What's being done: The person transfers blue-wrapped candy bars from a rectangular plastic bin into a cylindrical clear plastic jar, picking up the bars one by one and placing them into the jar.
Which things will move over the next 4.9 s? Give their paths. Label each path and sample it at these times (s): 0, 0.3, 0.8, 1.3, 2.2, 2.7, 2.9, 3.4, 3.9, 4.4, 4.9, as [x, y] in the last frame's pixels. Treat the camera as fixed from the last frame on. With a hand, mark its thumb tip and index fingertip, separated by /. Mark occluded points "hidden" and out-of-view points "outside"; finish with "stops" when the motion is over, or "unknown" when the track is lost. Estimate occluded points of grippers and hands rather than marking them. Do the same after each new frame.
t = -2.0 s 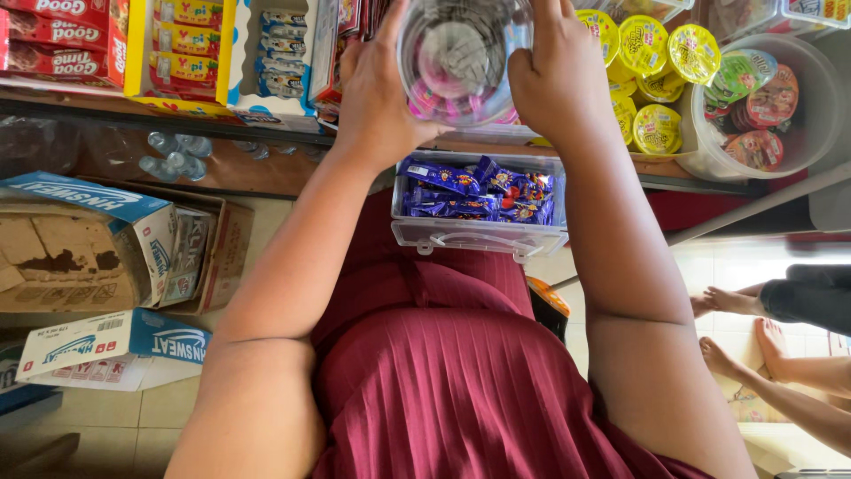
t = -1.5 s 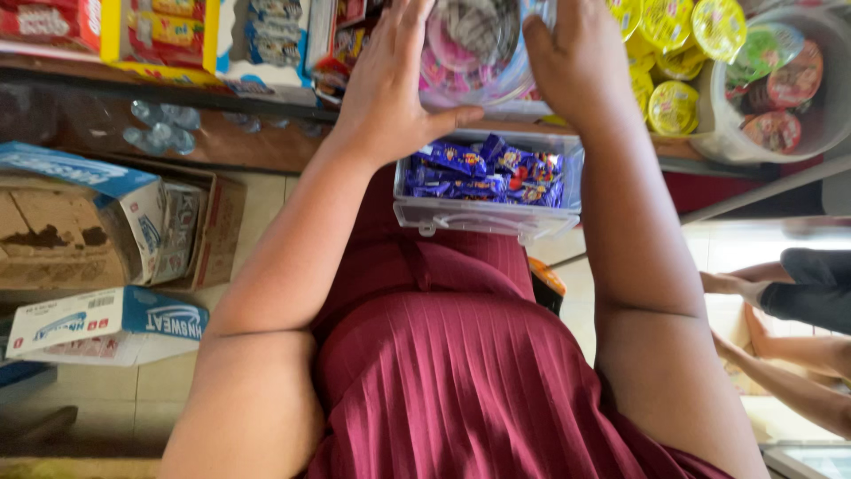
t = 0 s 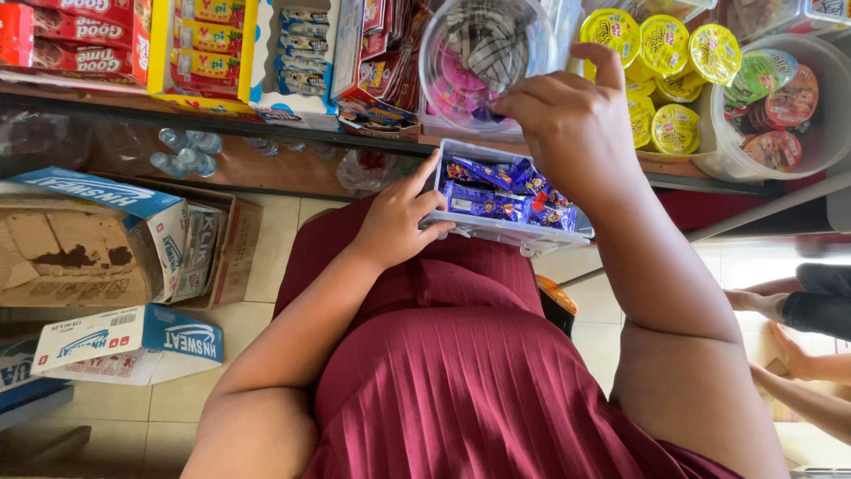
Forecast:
blue-wrapped candy bar: hidden hidden [506, 181] [564, 126] [456, 103] stops
blue-wrapped candy bar: hidden hidden hidden hidden [533, 177] [538, 187] [521, 183] [518, 168] [587, 152] [498, 88] [505, 92]
left hand: [450, 229]/[435, 210] [454, 231]/[439, 212] [456, 230]/[442, 213] [456, 228]/[439, 210] [454, 229]/[439, 213] [457, 226]/[442, 209] [466, 215]/[456, 193] [489, 201]/[488, 165] [483, 208]/[481, 175] [477, 205]/[474, 188] [480, 218]/[472, 190]
right hand: [526, 108]/[505, 112] [533, 125]/[508, 113] [518, 202]/[520, 181] [638, 121]/[640, 115] [562, 180]/[564, 170] [551, 200]/[544, 188] [531, 197]/[519, 193] [526, 176]/[545, 150] [640, 144]/[640, 143] [518, 92]/[518, 86] [606, 159]/[614, 126]

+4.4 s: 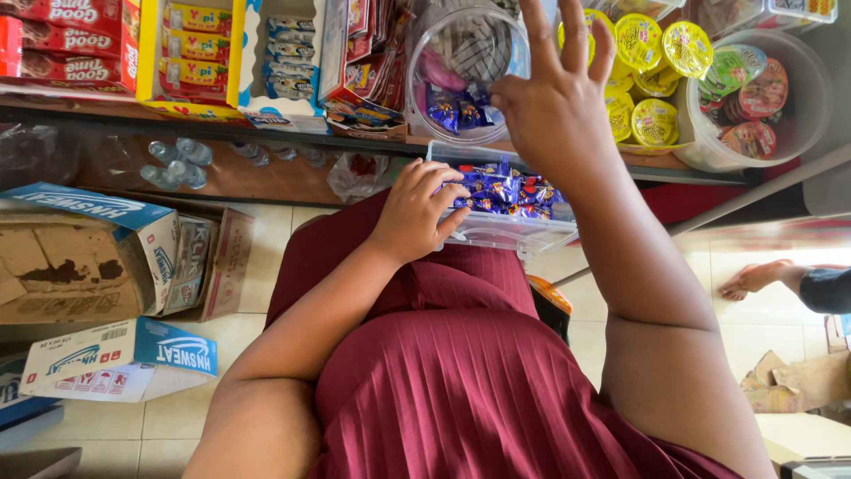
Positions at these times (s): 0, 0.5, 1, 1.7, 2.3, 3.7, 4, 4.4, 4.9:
clear cylindrical plastic jar: [468, 69] [468, 69] [468, 69] [468, 69] [482, 87] [491, 78] [500, 91] [495, 85] [480, 74]
rectangular clear plastic bin: [503, 198] [508, 199] [499, 196] [484, 195] stops
blue-wrapped candy bar: hidden hidden hidden hidden hidden hidden hidden [512, 184] [550, 176]
left hand: [466, 211]/[462, 195] [470, 224]/[460, 197] [431, 228]/[414, 220] [404, 196]/[386, 161] [462, 149]/[433, 59] [486, 148]/[449, 63] [481, 148]/[440, 68] [483, 145]/[434, 81] [488, 148]/[437, 96]
right hand: [501, 102]/[500, 95] [587, 163]/[593, 131] [562, 213]/[566, 179] [563, 200]/[578, 165] [542, 196]/[542, 177] [541, 165]/[536, 151] [524, 203]/[524, 168] [525, 199]/[526, 179] [564, 192]/[575, 171]

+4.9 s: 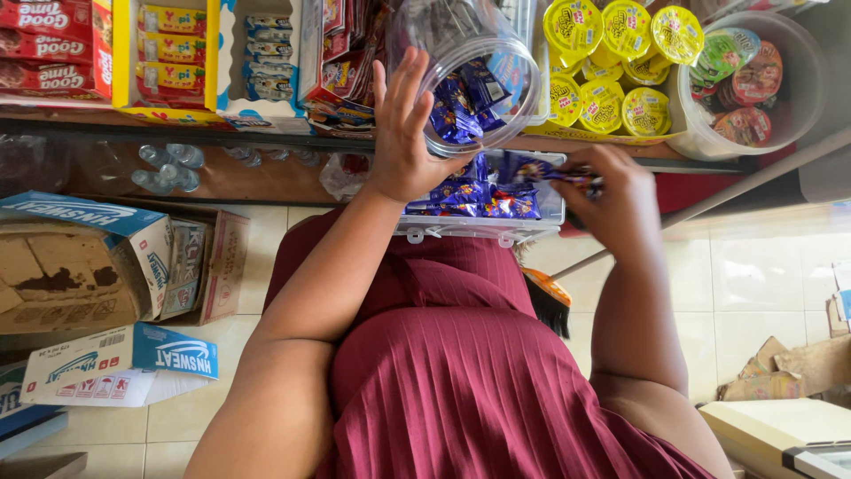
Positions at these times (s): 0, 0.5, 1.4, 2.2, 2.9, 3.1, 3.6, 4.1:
clear cylindrical plastic jar: [468, 75] [466, 66] [477, 92] [478, 83] [462, 73] [469, 86] [479, 97] [478, 98]
blue-wrapped candy bar: [545, 172] [470, 116] hidden hidden hidden hidden hidden hidden
blue-wrapped candy bar: hidden hidden hidden [584, 171] [450, 94] hidden hidden hidden
left hand: [482, 144]/[426, 95] [482, 148]/[429, 100] [478, 144]/[424, 100] [483, 144]/[429, 101] [464, 129]/[415, 97] [480, 143]/[413, 100] [470, 145]/[417, 95] [477, 144]/[416, 100]
right hand: [559, 188]/[570, 166] [491, 147]/[481, 109] [510, 180]/[517, 159] [630, 170]/[658, 183] [433, 123]/[428, 94] [504, 147]/[499, 139] [491, 199]/[471, 166] [468, 216]/[459, 177]

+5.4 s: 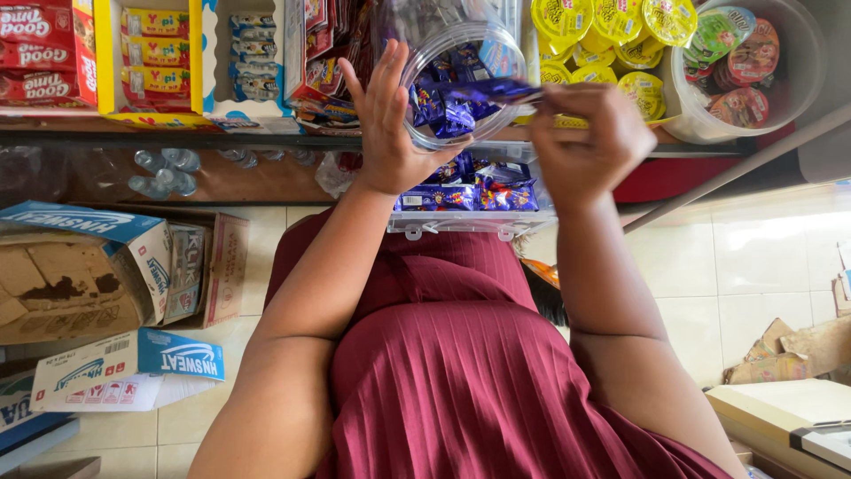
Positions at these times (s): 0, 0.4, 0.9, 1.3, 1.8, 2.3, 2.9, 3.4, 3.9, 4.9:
clear cylindrical plastic jar: [452, 67] [451, 68] [462, 93] [464, 97] [462, 90] [463, 75] [453, 65] [468, 91] [462, 91] [454, 66]
blue-wrapped candy bar: [489, 92] [427, 89] hidden hidden hidden hidden hidden hidden hidden hidden
blue-wrapped candy bar: hidden hidden hidden hidden [470, 175] [545, 151] [445, 87] hidden hidden hidden
blue-wrapped candy bar: hidden hidden hidden hidden hidden hidden hidden hidden [489, 178] [535, 100]
right hand: [549, 98]/[558, 95] [431, 110]/[424, 93] [506, 167]/[503, 153] [469, 169]/[474, 160] [460, 176]/[462, 165] [590, 154]/[608, 146] [470, 116]/[450, 95] [528, 166]/[517, 156] [510, 176]/[502, 176] [553, 126]/[561, 113]

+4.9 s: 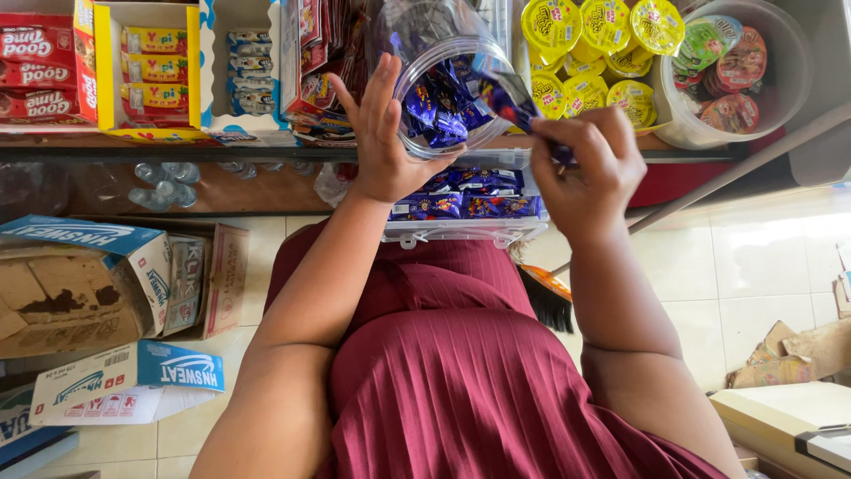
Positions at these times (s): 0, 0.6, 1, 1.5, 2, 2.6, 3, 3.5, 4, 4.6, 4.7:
clear cylindrical plastic jar: [443, 77] [451, 94] [456, 104] [455, 107] [449, 92] [448, 76] [449, 85] [453, 115] [456, 110] [448, 73] [445, 74]
blue-wrapped candy bar: [521, 109] [458, 88] hidden hidden hidden hidden hidden hidden hidden hidden hidden
blue-wrapped candy bar: hidden hidden hidden hidden [488, 192] [481, 102] hidden hidden hidden hidden hidden
blue-wrapped candy bar: hidden hidden hidden hidden hidden hidden hidden [444, 200] [461, 211] [435, 86] [426, 82]
right hand: [539, 133]/[547, 121] [477, 119]/[468, 97] [540, 182]/[543, 170] [516, 217]/[501, 188] [507, 210]/[509, 193] [483, 114]/[500, 101] [434, 116]/[421, 67] [467, 200]/[462, 172] [510, 209]/[511, 191] [456, 122]/[437, 102] [435, 121]/[415, 94]

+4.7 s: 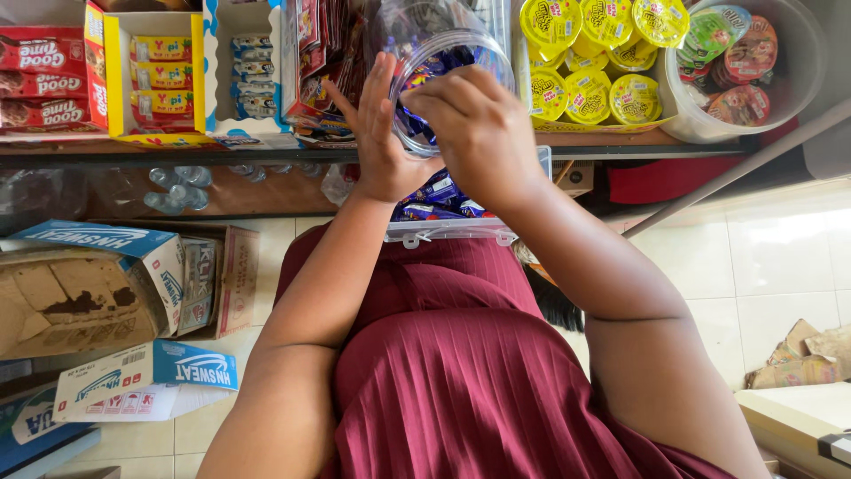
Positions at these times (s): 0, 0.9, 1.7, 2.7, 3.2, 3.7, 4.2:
clear cylindrical plastic jar: [439, 73] [451, 99] [448, 88] [436, 74] [434, 68] [446, 92] [442, 94]
blue-wrapped candy bar: hidden hidden [513, 163] [445, 80] hidden hidden hidden
right hand: [428, 120]/[406, 94] [487, 184]/[480, 168] [554, 195]/[544, 175] [468, 91]/[470, 92] [430, 92]/[405, 70] [509, 153]/[497, 138] [507, 186]/[500, 179]

